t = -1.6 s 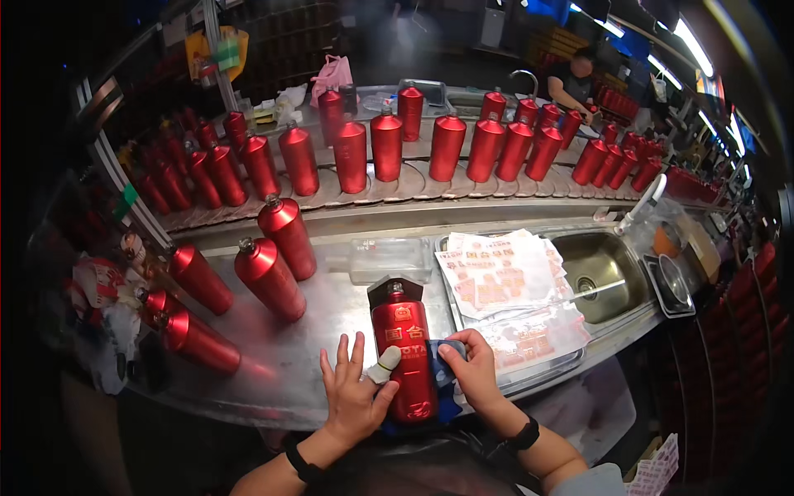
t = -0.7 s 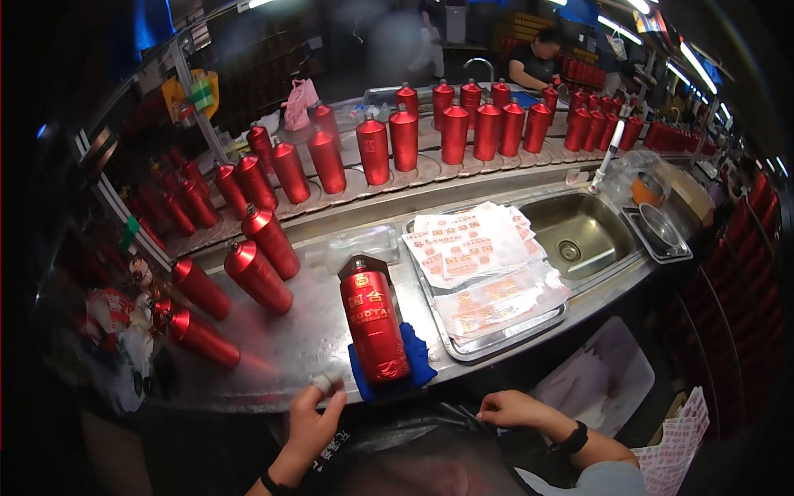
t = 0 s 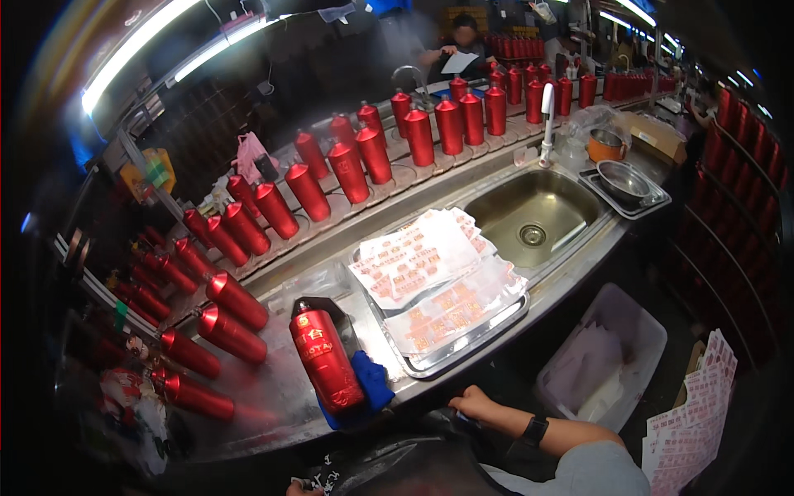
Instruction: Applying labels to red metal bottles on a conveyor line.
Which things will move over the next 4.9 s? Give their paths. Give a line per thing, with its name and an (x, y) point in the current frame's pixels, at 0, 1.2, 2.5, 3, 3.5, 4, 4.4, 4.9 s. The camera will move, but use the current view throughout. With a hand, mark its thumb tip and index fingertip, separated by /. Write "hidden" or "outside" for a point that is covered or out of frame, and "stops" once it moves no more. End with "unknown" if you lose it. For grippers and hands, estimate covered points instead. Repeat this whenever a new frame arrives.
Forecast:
blue plastic scraper card: (462, 415) (428, 357) (377, 340) (347, 353) (354, 354) (346, 354) (349, 358) (340, 340)
left hand: (317, 490)/(312, 486) (320, 423)/(306, 400) (355, 371)/(340, 351) (322, 366)/(311, 338) (318, 377)/(311, 356) (320, 371)/(314, 346) (325, 355)/(320, 335) (317, 361)/(314, 340)
right hand: (447, 403)/(452, 409) (431, 347)/(427, 324) (372, 333)/(377, 318) (344, 347)/(348, 334) (350, 347)/(352, 336) (344, 346)/(346, 336) (346, 346)/(346, 340) (337, 332)/(342, 317)

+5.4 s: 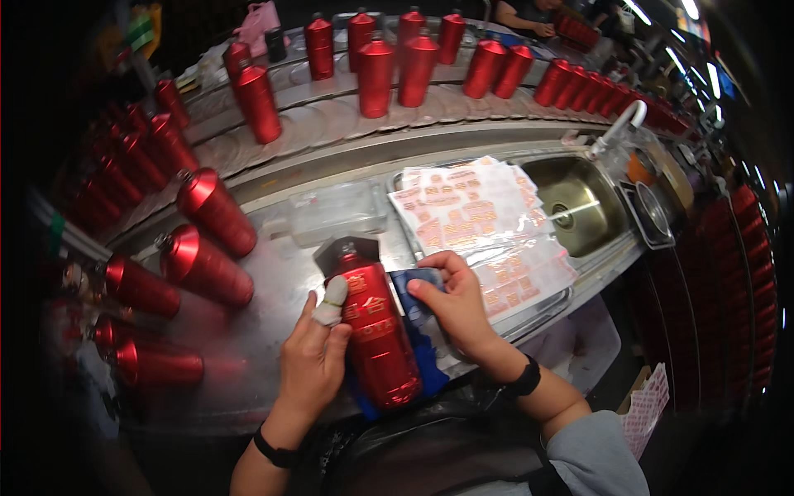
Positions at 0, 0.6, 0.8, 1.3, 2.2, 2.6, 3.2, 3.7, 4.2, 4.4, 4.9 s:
blue plastic scraper card: (417, 293) (408, 273) (385, 312) (368, 360) (527, 289) (551, 279) (548, 274) (496, 308) (401, 358) (413, 341) (574, 253)
small square gold decal: hidden hidden hidden hidden hidden hidden (539, 237) (371, 376) (360, 361) (363, 343) (556, 227)
left hand: (347, 326)/(338, 293) (371, 325)/(364, 298) (360, 355)/(353, 318) (337, 365)/(329, 331) (344, 330)/(310, 292) (348, 330)/(315, 293) (338, 343)/(305, 299) (341, 361)/(307, 311) (371, 378)/(314, 315) (361, 380)/(309, 316) (352, 373)/(308, 317)
right hand: (409, 284)/(418, 263) (405, 272)/(415, 249) (405, 320)/(398, 309) (391, 370)/(373, 364) (512, 265)/(528, 259) (539, 255)/(554, 234) (547, 238)/(549, 239) (389, 376)/(392, 371) (374, 361)/(381, 351) (384, 342)/(391, 334) (559, 228)/(566, 232)

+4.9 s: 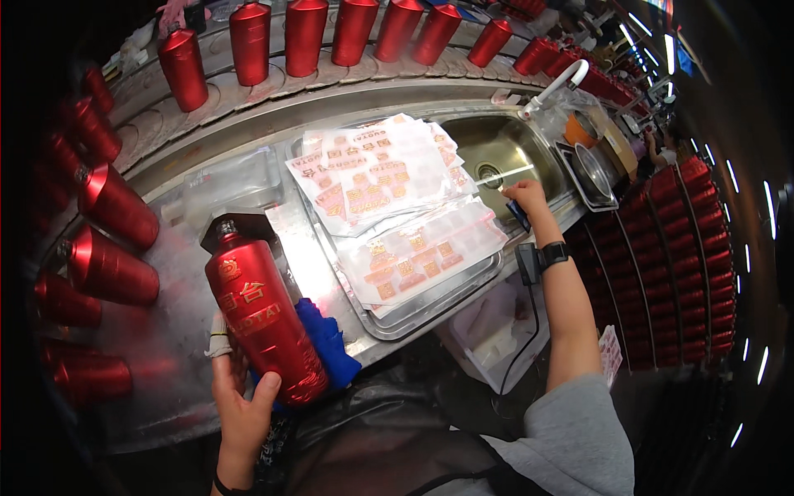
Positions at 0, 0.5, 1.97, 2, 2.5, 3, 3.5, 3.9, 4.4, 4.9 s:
blue plastic scraper card: (517, 215) (513, 203) (336, 358) (337, 358) (338, 356) (335, 357) hidden hidden hidden hidden
small square gold decal: (496, 188) (490, 184) (287, 353) (287, 354) stops
right hand: (500, 189)/(507, 193) (498, 183)/(505, 182) (301, 372)/(319, 338) (299, 372)/(318, 338) (298, 369)/(319, 337) (296, 368)/(316, 337) (293, 367)/(314, 338) (293, 371)/(317, 337) (290, 370)/(314, 335) (292, 363)/(314, 338)

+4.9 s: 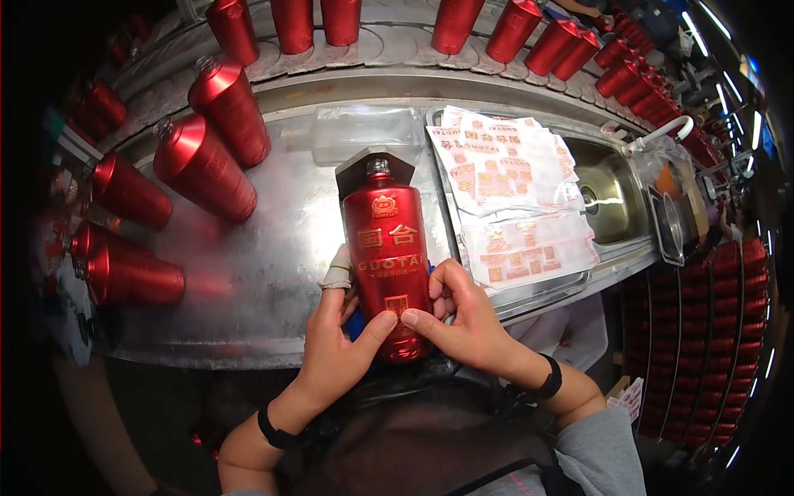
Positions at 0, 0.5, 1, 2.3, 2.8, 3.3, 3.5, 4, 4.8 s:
right hand: (405, 317)/(434, 298) (402, 314)/(434, 295) (390, 301)/(426, 296) (394, 313)/(419, 292) (400, 318)/(426, 295) (404, 318)/(426, 295) (410, 321)/(430, 297) (422, 321)/(445, 296) (418, 329)/(439, 301)

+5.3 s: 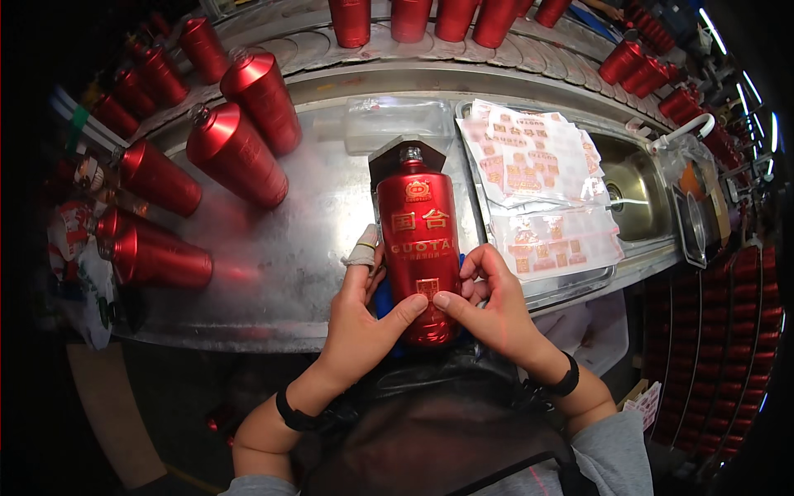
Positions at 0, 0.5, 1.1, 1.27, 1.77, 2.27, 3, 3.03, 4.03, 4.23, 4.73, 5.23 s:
blue plastic scraper card: hidden hidden hidden hidden hidden hidden (481, 290) (482, 292) (478, 288) (467, 260) (415, 242) (393, 277)
small square gold decal: (428, 290) hidden hidden hidden hidden hidden hidden hidden hidden hidden hidden (378, 254)
left hand: (424, 298)/(371, 229) (394, 283)/(356, 226) (409, 270)/(381, 214) (411, 271)/(383, 216) (412, 276)/(382, 221) (410, 292)/(386, 244) (414, 320)/(410, 265) (413, 319)/(412, 267) (396, 313)/(404, 274) (384, 291)/(385, 251) (376, 292)/(370, 240) (359, 291)/(361, 249)
right hand: (438, 297)/(465, 278) (415, 279)/(449, 264) (424, 287)/(449, 262) (423, 294)/(449, 263) (426, 297)/(451, 264) (428, 298)/(449, 263) (463, 255)/(466, 256) (462, 255)/(465, 256) (456, 239)/(454, 248) (476, 229)/(466, 237) (410, 254)/(414, 230) (404, 299)/(398, 287)

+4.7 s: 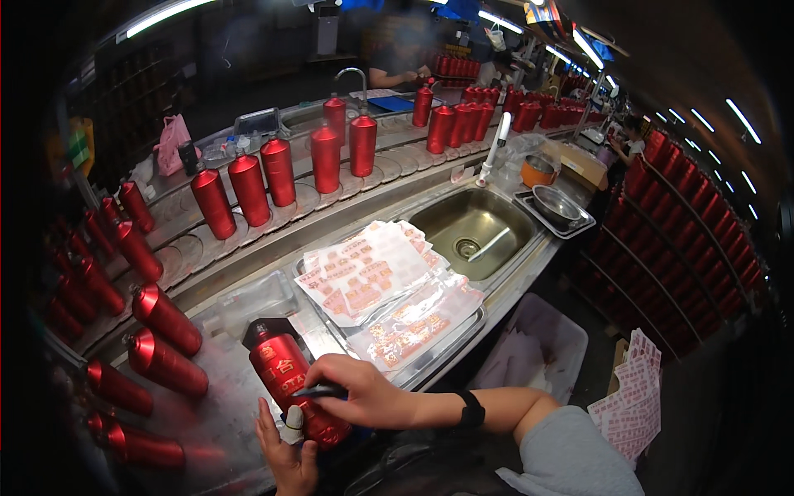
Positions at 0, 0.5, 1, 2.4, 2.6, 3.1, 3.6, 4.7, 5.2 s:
blue plastic scraper card: (319, 392) (318, 424) (313, 441) (365, 407) (350, 417) (353, 412) (333, 413) (340, 408) (334, 401)
left hand: (317, 440)/(290, 405) (304, 445)/(288, 414) (301, 453)/(284, 423) (328, 450)/(315, 424) (327, 464)/(314, 436) (309, 440)/(293, 404) (311, 461)/(294, 430) (298, 453)/(287, 423) (291, 430)/(283, 401)
right hand: (321, 402)/(312, 384) (336, 435)/(325, 429) (334, 452)/(316, 447) (357, 400)/(360, 384) (339, 411)/(342, 394) (345, 407)/(349, 390) (325, 416)/(329, 404) (332, 409)/(332, 388) (327, 405)/(329, 382)

